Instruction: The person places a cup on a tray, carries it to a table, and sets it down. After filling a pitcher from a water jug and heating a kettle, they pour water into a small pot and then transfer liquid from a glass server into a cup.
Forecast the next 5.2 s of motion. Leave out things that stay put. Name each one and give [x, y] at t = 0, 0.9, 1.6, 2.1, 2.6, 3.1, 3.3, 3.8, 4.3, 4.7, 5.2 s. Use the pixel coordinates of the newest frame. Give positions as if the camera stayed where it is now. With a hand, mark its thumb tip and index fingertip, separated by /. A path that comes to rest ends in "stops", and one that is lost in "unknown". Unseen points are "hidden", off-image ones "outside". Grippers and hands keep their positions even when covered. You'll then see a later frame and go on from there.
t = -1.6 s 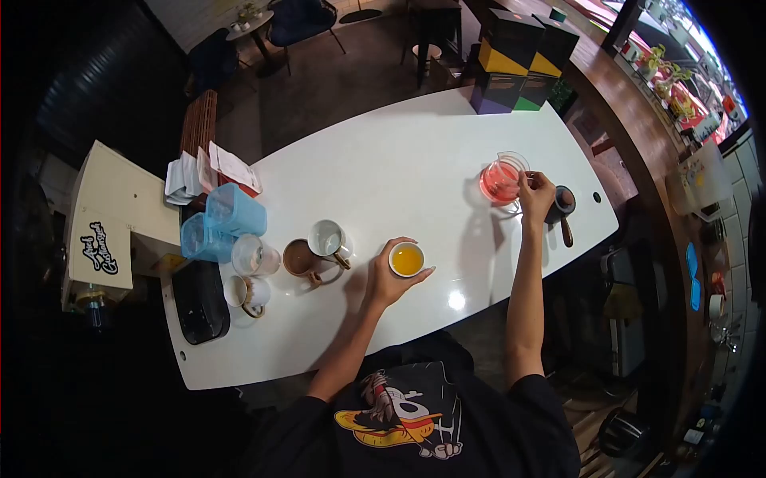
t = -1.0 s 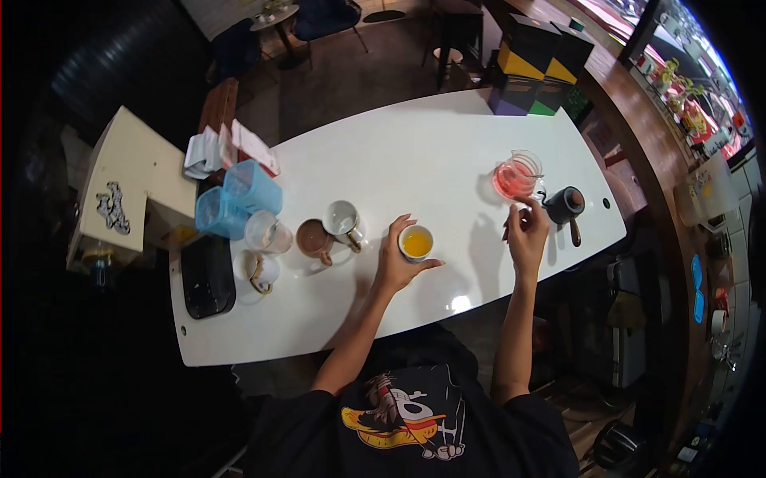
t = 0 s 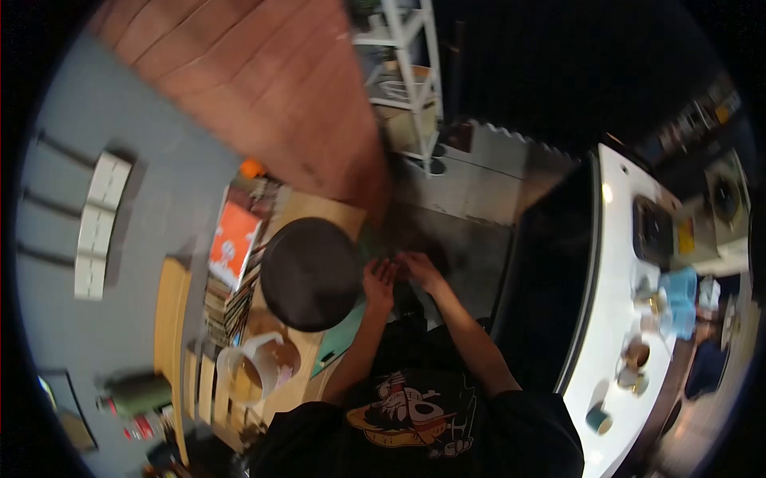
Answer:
teal cup with white interior: [600, 419] [600, 419] [600, 419] [598, 421] [589, 427] [579, 360] [587, 307] [557, 165] [587, 108] [610, 106] [643, 120]
round dark brown serving tray: [311, 274] [451, 269] [539, 394] [545, 390] [546, 386] [560, 352] [548, 301] [573, 152] [595, 90] [620, 90] [652, 102]
left hand: [366, 260]/[376, 255] [368, 246]/[356, 234] [520, 326]/[529, 337] [516, 335]/[527, 341] [518, 327]/[526, 337] [523, 286]/[529, 294] [496, 238]/[504, 243] [482, 142]/[487, 145] [544, 71]/[547, 74] [586, 68]/[586, 76] [638, 92]/[637, 95]
right hand: [401, 252]/[395, 255] [507, 290]/[502, 289] [553, 442]/[551, 437] [597, 416]/[608, 425] [590, 424]/[599, 430] [572, 360]/[595, 363] [575, 305]/[609, 303] [619, 195]/[627, 196] [622, 138]/[620, 139] [639, 134]/[638, 139] [655, 143]/[655, 149]

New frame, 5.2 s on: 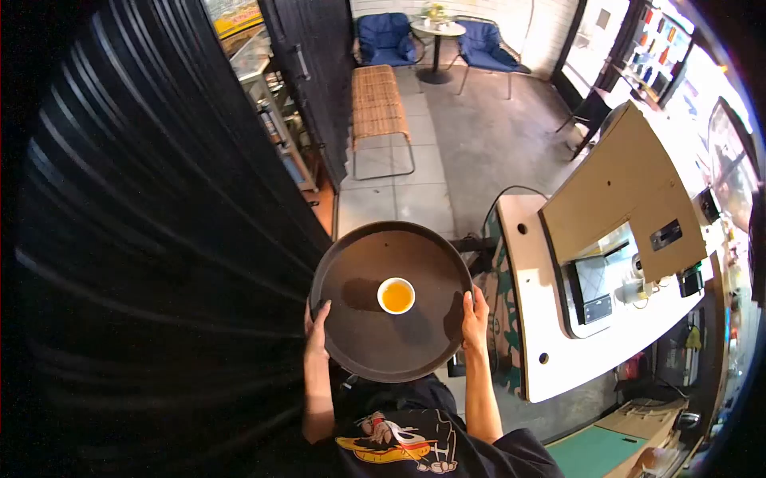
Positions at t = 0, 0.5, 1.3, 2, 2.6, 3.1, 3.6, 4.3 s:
teal cup with white interior: [396, 295] [408, 186] [458, 93] [546, 110] [603, 124] [638, 125] [644, 113] [642, 110]
round dark brown serving tray: [391, 301] [403, 192] [453, 95] [541, 111] [600, 124] [634, 125] [642, 116] [640, 113]
left hand: [329, 300]/[318, 288] [354, 180]/[352, 174] [424, 79]/[424, 78] [525, 88]/[524, 91] [582, 101]/[584, 107] [611, 101]/[615, 106] [620, 97]/[624, 102] [625, 94]/[628, 98]
right hand: [468, 288]/[464, 280] [466, 198]/[463, 194] [496, 112]/[496, 112] [568, 139]/[569, 140] [622, 149]/[618, 148] [654, 149]/[651, 149] [661, 131]/[659, 132] [666, 125]/[670, 129]

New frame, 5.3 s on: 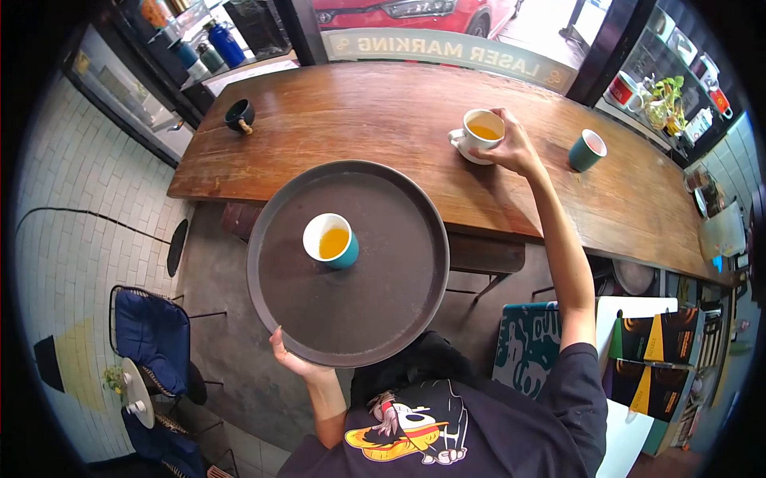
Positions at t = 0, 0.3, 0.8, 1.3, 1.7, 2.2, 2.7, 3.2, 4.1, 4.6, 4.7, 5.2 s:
teal cup with white interior: [332, 241] [333, 235] [343, 230] [344, 152] [369, 101] [368, 101] [368, 101] [368, 101] [368, 101] [368, 101] [368, 101] hidden
round dark brown serving tray: [348, 263] [352, 259] [355, 256] [354, 261] [357, 267] [362, 266] [362, 268] [372, 273] [434, 403] outside outside outside
white mug with handle: [481, 136] [491, 143] [491, 144] [491, 144] [491, 144] [491, 144] [493, 145] [494, 166] [451, 433] outside outside outside
left hand: [275, 328]/[291, 302] [278, 324]/[292, 301] [286, 320]/[302, 297] [289, 326]/[302, 303] [287, 337]/[303, 306] [288, 337]/[304, 310] [289, 340]/[302, 311] [301, 351]/[317, 316] [341, 398]/[379, 387] outside outside outside
right hand: [473, 147]/[486, 113] [485, 158]/[499, 116] [375, 254]/[359, 186] [348, 177]/[349, 140] [359, 106]/[377, 84] [417, 150]/[428, 136] [452, 150]/[452, 140] [508, 181]/[501, 200] [454, 448]/[442, 454] outside outside outside

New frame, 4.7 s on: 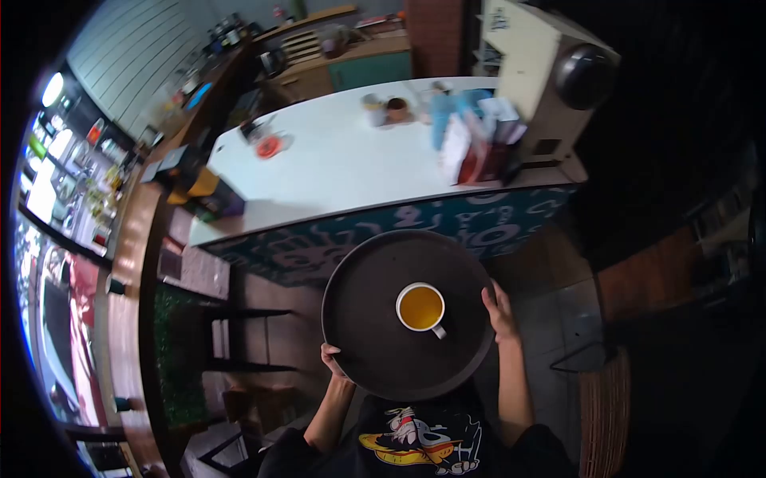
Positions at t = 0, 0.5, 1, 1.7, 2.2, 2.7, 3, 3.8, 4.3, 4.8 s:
round dark brown serving tray: [409, 315] [569, 276] [623, 222] [610, 143] [573, 103] [533, 71] [501, 61] [416, 51] [379, 58] [369, 57]
white mug with handle: [420, 307] [587, 271] [638, 220] [617, 134] [577, 95] [535, 61] [501, 51] [413, 42] [377, 50] [369, 49]
left hand: [332, 346]/[349, 322] [531, 244]/[532, 249] [607, 184]/[596, 189] [594, 125]/[591, 131] [557, 94]/[559, 98] [521, 65]/[519, 69] [493, 59]/[490, 64] [414, 54]/[410, 59] [363, 62]/[361, 67] [352, 63]/[352, 66]
right hand: [485, 285]/[477, 271] [620, 294]/[615, 296] [657, 251]/[650, 256] [634, 143]/[631, 149] [591, 94]/[588, 102] [545, 58]/[542, 63] [505, 46]/[506, 51] [416, 36]/[420, 40] [387, 44]/[389, 45] [382, 42]/[383, 42]

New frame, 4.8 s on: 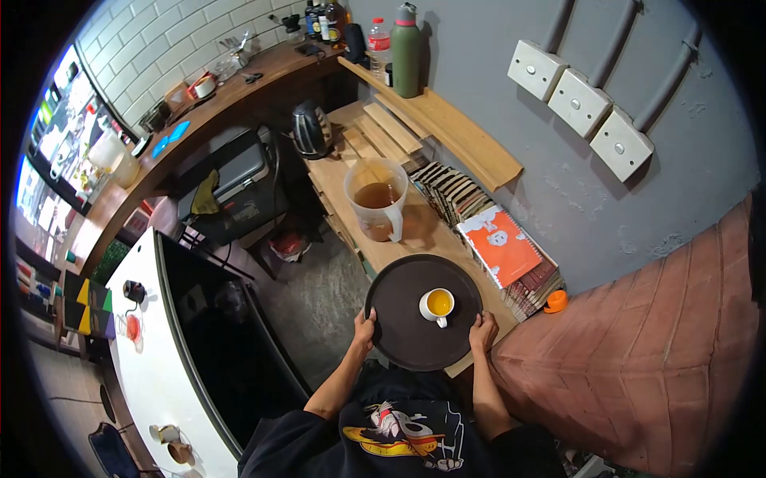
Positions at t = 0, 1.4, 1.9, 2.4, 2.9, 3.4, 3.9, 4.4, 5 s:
round dark brown serving tray: [424, 313] [438, 301] stops
white mug with handle: [437, 305] [449, 293] stops
left hand: [374, 304]/[377, 302] [306, 332]/[313, 331] [256, 272]/[264, 271] [207, 270]/[213, 268] [199, 321]/[200, 317] [253, 369]/[252, 367] [276, 362]/[275, 359] [178, 295]/[181, 290] [148, 236]/[151, 233]
right hand: [481, 310]/[485, 309] [361, 283]/[369, 288] [303, 246]/[309, 252] [219, 243]/[224, 246] [188, 300]/[196, 296] [231, 354]/[236, 352] [246, 351]/[248, 353] [162, 287]/[165, 287] [106, 145]/[113, 147]

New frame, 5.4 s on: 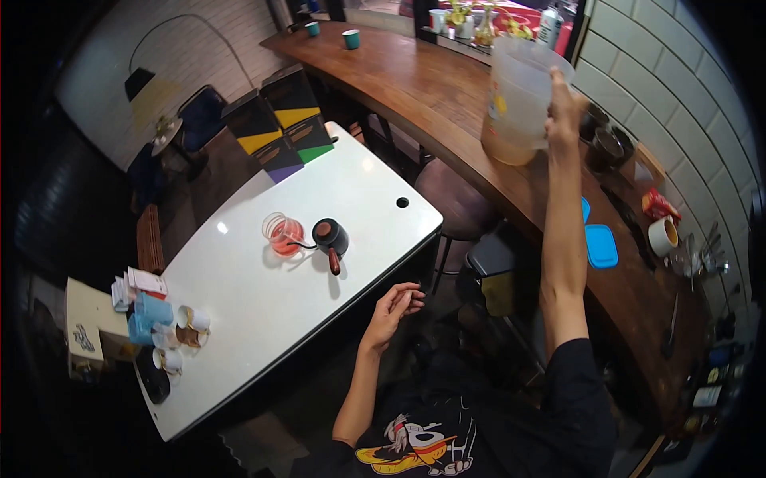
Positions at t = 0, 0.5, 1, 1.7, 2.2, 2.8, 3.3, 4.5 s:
translucent plastic pitcher with yellow print: [522, 102] [506, 158] [297, 386] [300, 463] [325, 447] [325, 427] [349, 422] [313, 440]
large blue water jug: hidden hidden hidden hidden hidden [275, 362] [279, 358] [264, 409]
left hand: [408, 291]/[417, 285] [367, 297]/[371, 272] [261, 451]/[260, 413] [314, 463]/[312, 461] [333, 451]/[337, 452] [333, 433]/[335, 435] [359, 420]/[360, 423] [326, 443]/[329, 440]
right hand: [551, 67]/[548, 86] [602, 131]/[584, 135] [316, 369]/[328, 348] [301, 452]/[305, 451] [284, 382]/[277, 373] [246, 349]/[248, 338] [248, 340]/[249, 331] [260, 408]/[256, 409]

